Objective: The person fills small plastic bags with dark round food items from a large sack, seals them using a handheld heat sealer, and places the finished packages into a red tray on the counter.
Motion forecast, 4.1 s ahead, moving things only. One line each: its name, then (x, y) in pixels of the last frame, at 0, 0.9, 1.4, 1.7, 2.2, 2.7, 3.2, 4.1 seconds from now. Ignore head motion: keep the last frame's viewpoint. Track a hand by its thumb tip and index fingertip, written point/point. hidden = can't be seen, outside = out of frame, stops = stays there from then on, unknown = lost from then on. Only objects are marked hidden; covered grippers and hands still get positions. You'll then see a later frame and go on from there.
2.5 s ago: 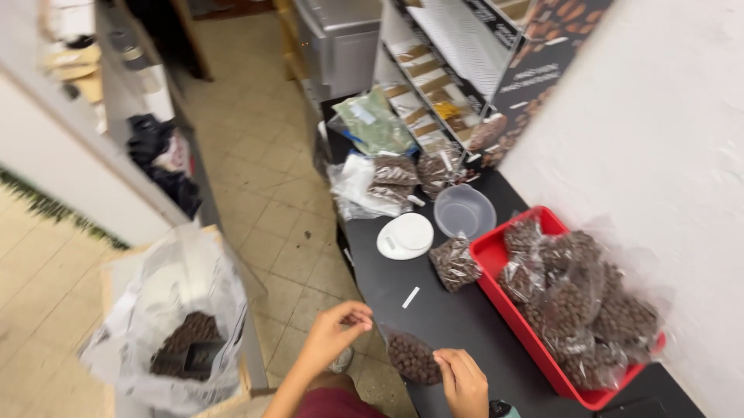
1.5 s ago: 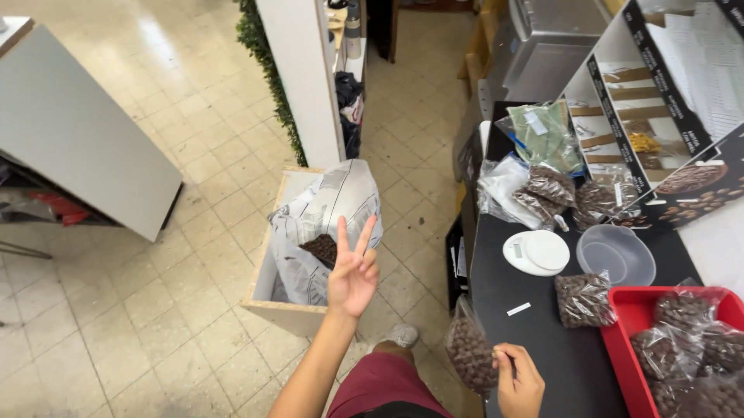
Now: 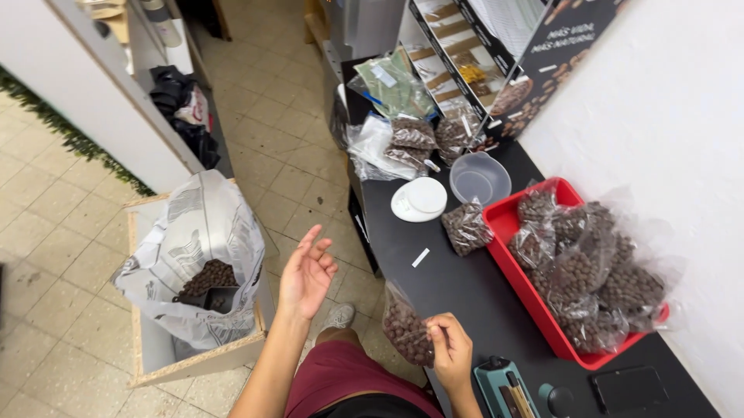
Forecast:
small clear bag of brown balls: (408, 332) (391, 289) (378, 302) (378, 302) (380, 291) (381, 300) (413, 319) (477, 328)
left hand: (310, 244)/(318, 227) (147, 371)/(94, 378) (168, 344)/(110, 340) (211, 320)/(170, 295) outside/(31, 346) (62, 365)/(81, 327) (311, 219)/(367, 193) (459, 328)/(460, 327)
right hand: (434, 326)/(427, 329) (418, 264)/(417, 275) (402, 276)/(400, 278) (401, 275)/(398, 277) (404, 265)/(400, 265) (407, 278)/(404, 275) (440, 312)/(434, 316) (495, 323)/(488, 324)

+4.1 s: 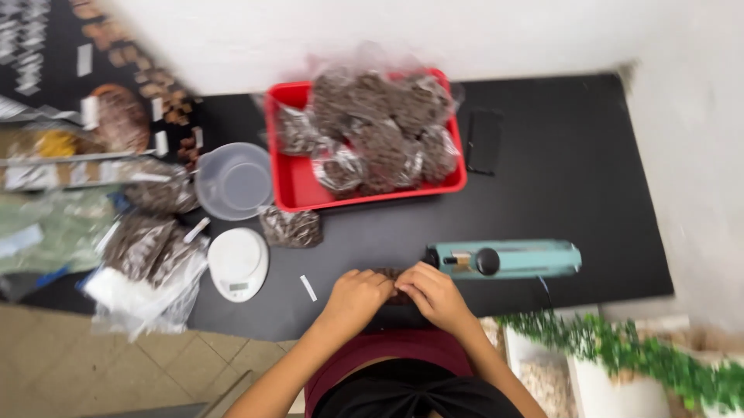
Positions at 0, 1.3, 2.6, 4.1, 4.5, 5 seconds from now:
small clear bag of brown balls: (395, 287) (454, 339) (454, 309) (471, 286) (486, 291) (506, 284)
left hand: (388, 291)/(388, 289) (477, 320)/(480, 321) (456, 264)/(442, 273) (492, 241)/(482, 247) (496, 243)/(492, 245) (489, 234)/(484, 238)
right hand: (398, 283)/(397, 287) (451, 360)/(443, 327) (470, 322)/(461, 316) (475, 305)/(479, 300) (496, 305)/(507, 313) (537, 244)/(542, 234)

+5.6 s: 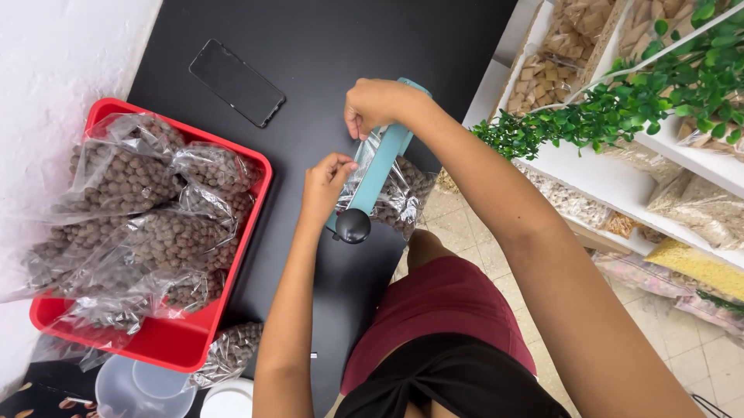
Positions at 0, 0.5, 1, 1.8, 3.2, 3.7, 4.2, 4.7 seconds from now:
left hand: (355, 164)/(354, 168) (347, 170)/(350, 174) (342, 170)/(352, 165) (344, 169)/(360, 161) (350, 173)/(363, 160) (346, 167)/(352, 156) (348, 168)/(365, 159) (350, 175)/(367, 152)
right hand: (368, 130)/(357, 139) (367, 124)/(359, 137) (372, 118)/(364, 135) (367, 111)/(357, 123) (306, 248)/(299, 210) (320, 186)/(316, 176) (377, 118)/(365, 130) (375, 118)/(363, 132)

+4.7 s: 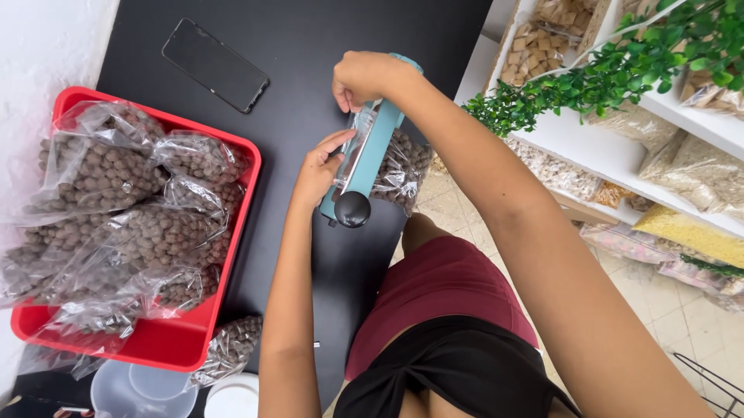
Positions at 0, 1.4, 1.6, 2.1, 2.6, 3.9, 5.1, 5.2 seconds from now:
small clear bag of brown balls: (399, 168) (392, 171) (393, 171) (394, 171) (394, 167) (395, 170) (384, 169) (383, 169)
left hand: (339, 158)/(355, 133) (340, 152)/(343, 142) (336, 153)/(346, 148) (337, 153)/(351, 142) (337, 154)/(351, 141) (339, 153)/(354, 141) (335, 155)/(344, 143) (332, 154)/(343, 137)
right hand: (362, 97)/(351, 112) (348, 115)/(344, 117) (355, 107)/(347, 116) (357, 102)/(348, 117) (358, 101)/(347, 116) (363, 82)/(348, 104) (303, 261)/(281, 218) (300, 256)/(281, 216)

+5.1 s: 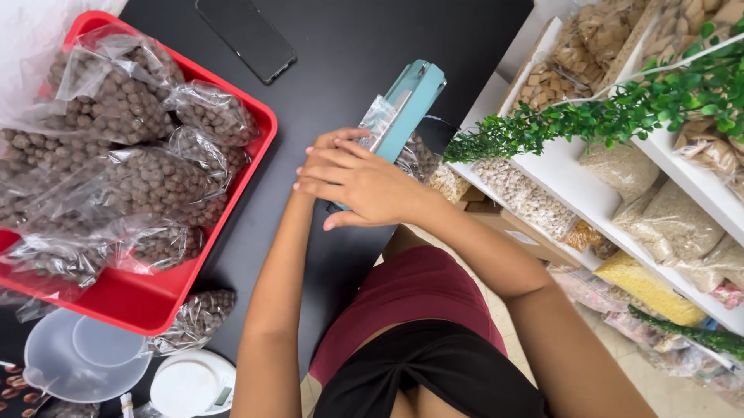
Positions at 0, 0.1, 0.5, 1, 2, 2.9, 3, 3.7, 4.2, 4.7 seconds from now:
small clear bag of brown balls: (414, 160) (411, 162) (402, 169) (396, 165) (410, 178) (393, 190) (389, 194) (282, 294) (247, 299) (221, 316)
left hand: (355, 144)/(366, 135) (353, 142)/(367, 128) (357, 144)/(374, 128) (358, 145)/(373, 134) (356, 141)/(370, 129) (355, 162)/(370, 150) (346, 172)/(363, 163) (254, 313)/(270, 293) (232, 316)/(203, 310) (194, 350)/(181, 348)
right hand: (319, 233)/(302, 188) (314, 229)/(300, 187) (304, 217)/(294, 184) (303, 210)/(287, 182) (317, 213)/(299, 185) (420, 170)/(423, 149) (406, 172)/(411, 146) (298, 270)/(296, 268) (240, 268)/(235, 269) (206, 275)/(198, 275)

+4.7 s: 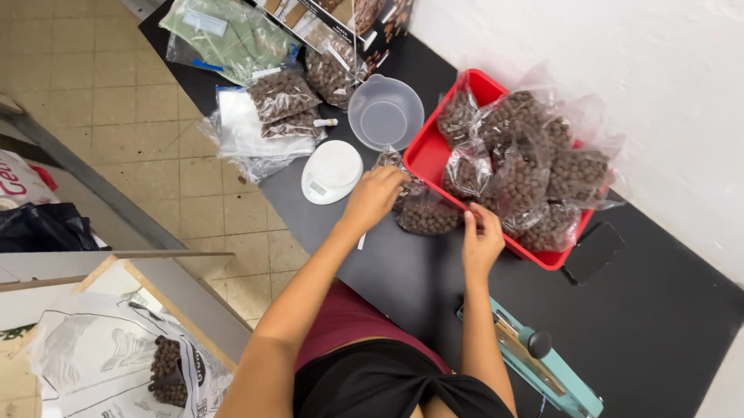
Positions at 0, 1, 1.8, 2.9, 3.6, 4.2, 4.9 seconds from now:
small white label strip: (362, 242) (352, 243) (430, 244) (427, 218) (433, 224) hidden hidden
left hand: (401, 189)/(407, 182) (408, 204)/(412, 175) (416, 203)/(419, 201) (419, 205)/(426, 195) (416, 220)/(424, 208) (424, 218)/(434, 204) (426, 216)/(435, 204)
right hand: (468, 212)/(471, 207) (362, 239)/(365, 235) (442, 246)/(441, 245) (436, 217)/(439, 215) (445, 226)/(446, 221) (457, 213)/(458, 209) (457, 211)/(456, 206)

